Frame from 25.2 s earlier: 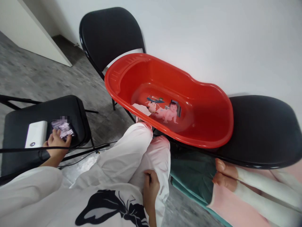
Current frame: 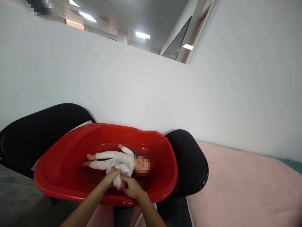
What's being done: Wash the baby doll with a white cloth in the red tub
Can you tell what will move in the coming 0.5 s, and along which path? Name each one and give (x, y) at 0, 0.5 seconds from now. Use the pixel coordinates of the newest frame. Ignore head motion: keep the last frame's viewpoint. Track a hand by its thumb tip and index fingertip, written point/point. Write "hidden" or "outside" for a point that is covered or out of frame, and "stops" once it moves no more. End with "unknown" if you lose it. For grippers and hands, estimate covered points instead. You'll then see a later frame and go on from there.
right hand: (121, 189)/(115, 181) (136, 174)/(140, 154)

